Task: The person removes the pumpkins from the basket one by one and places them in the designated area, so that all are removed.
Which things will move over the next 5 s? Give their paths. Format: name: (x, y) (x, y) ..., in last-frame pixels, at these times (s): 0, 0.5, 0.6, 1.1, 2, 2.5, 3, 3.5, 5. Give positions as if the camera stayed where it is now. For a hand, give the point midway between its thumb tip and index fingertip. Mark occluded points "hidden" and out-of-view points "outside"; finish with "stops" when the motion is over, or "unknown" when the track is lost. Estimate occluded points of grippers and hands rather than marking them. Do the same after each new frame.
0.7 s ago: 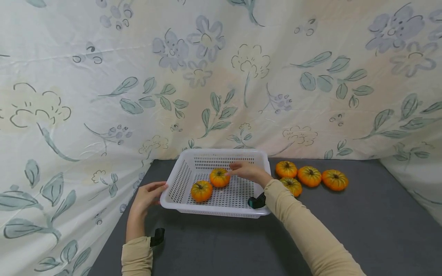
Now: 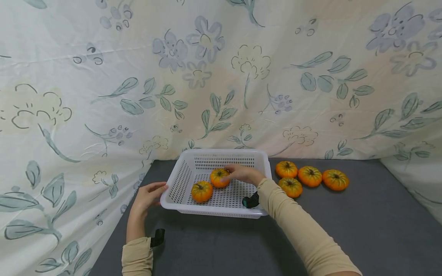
small orange pumpkin: (220, 178) (218, 181) (218, 182) (217, 185) (218, 181) (218, 175) (218, 173) (222, 172) (270, 167)
right hand: (223, 174) (222, 179) (222, 180) (221, 183) (222, 179) (223, 174) (224, 171) (229, 170) (278, 166)

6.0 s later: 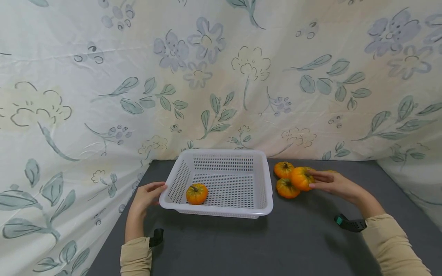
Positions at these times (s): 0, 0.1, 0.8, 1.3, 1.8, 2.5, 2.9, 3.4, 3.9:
small orange pumpkin: (302, 179) (304, 180) (310, 188) stops
right hand: (312, 179) (314, 181) (320, 188) (322, 190) (321, 186) (313, 171) (301, 168) (281, 164) (268, 160)

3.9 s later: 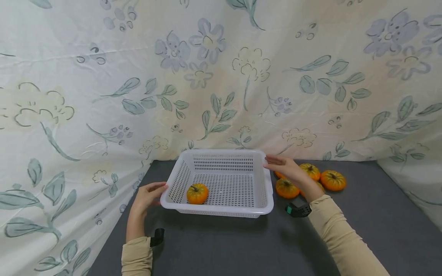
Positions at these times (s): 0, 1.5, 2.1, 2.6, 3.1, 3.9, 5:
right hand: (268, 160) (239, 162) (229, 168) (215, 173) (206, 178) (200, 186) (199, 193)

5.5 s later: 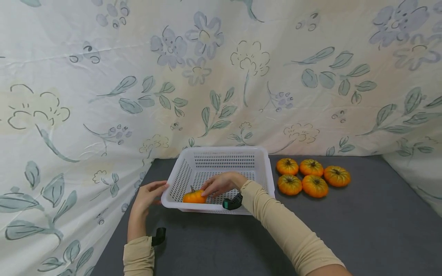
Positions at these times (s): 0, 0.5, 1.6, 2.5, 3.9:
small orange pumpkin: (194, 198) (189, 197) (190, 196) (200, 190) (242, 178)
right hand: (202, 194) (201, 194) (193, 190) (203, 184) (249, 172)

